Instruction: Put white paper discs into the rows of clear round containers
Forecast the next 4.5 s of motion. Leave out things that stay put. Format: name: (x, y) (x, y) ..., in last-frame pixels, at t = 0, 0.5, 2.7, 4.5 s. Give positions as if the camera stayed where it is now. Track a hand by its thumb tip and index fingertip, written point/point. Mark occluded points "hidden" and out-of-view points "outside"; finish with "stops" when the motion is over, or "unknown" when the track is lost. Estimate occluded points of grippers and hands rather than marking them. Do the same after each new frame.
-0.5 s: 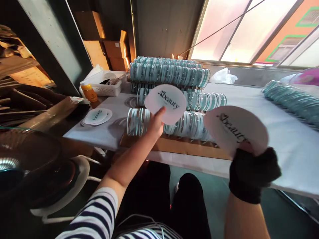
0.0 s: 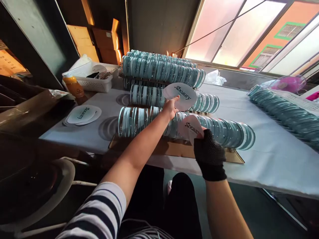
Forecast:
stack of white paper discs: (180, 96) (169, 93) (161, 92) (153, 91)
white paper disc: (191, 128) (180, 130) hidden hidden
left hand: (180, 97)/(179, 94) (168, 92)/(166, 91) (161, 94)/(158, 90) (149, 91)/(150, 87)
right hand: (200, 136)/(202, 131) (185, 136)/(186, 129) (205, 120)/(208, 118) (156, 127)/(156, 131)

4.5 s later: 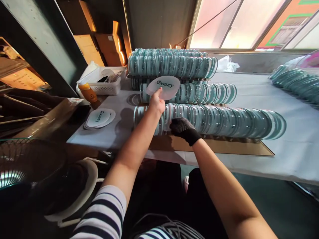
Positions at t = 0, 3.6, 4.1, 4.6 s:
stack of white paper discs: (163, 87) (148, 86) (150, 89) (152, 92)
left hand: (160, 88)/(159, 84) (143, 89)/(142, 83) unknown
right hand: (170, 124)/(170, 128) (181, 139)/(183, 127) unknown

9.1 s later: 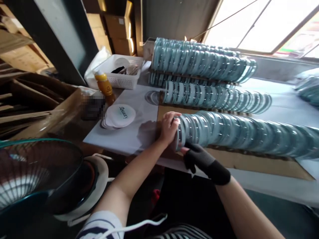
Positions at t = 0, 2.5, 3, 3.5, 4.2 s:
row of clear round containers: (247, 135) outside outside outside outside
left hand: (175, 120)/(180, 117) (247, 144)/(231, 133) (313, 135)/(290, 121) (314, 141)/(313, 130) outside/(316, 144)

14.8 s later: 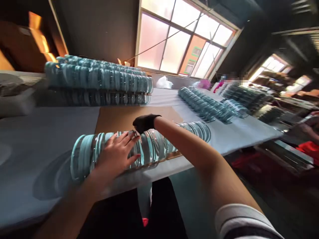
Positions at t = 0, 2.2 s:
row of clear round containers: (145, 146) (153, 143)
left hand: (138, 152)/(139, 136) (156, 148)/(152, 132)
right hand: (139, 131)/(138, 131) (151, 129)/(152, 128)

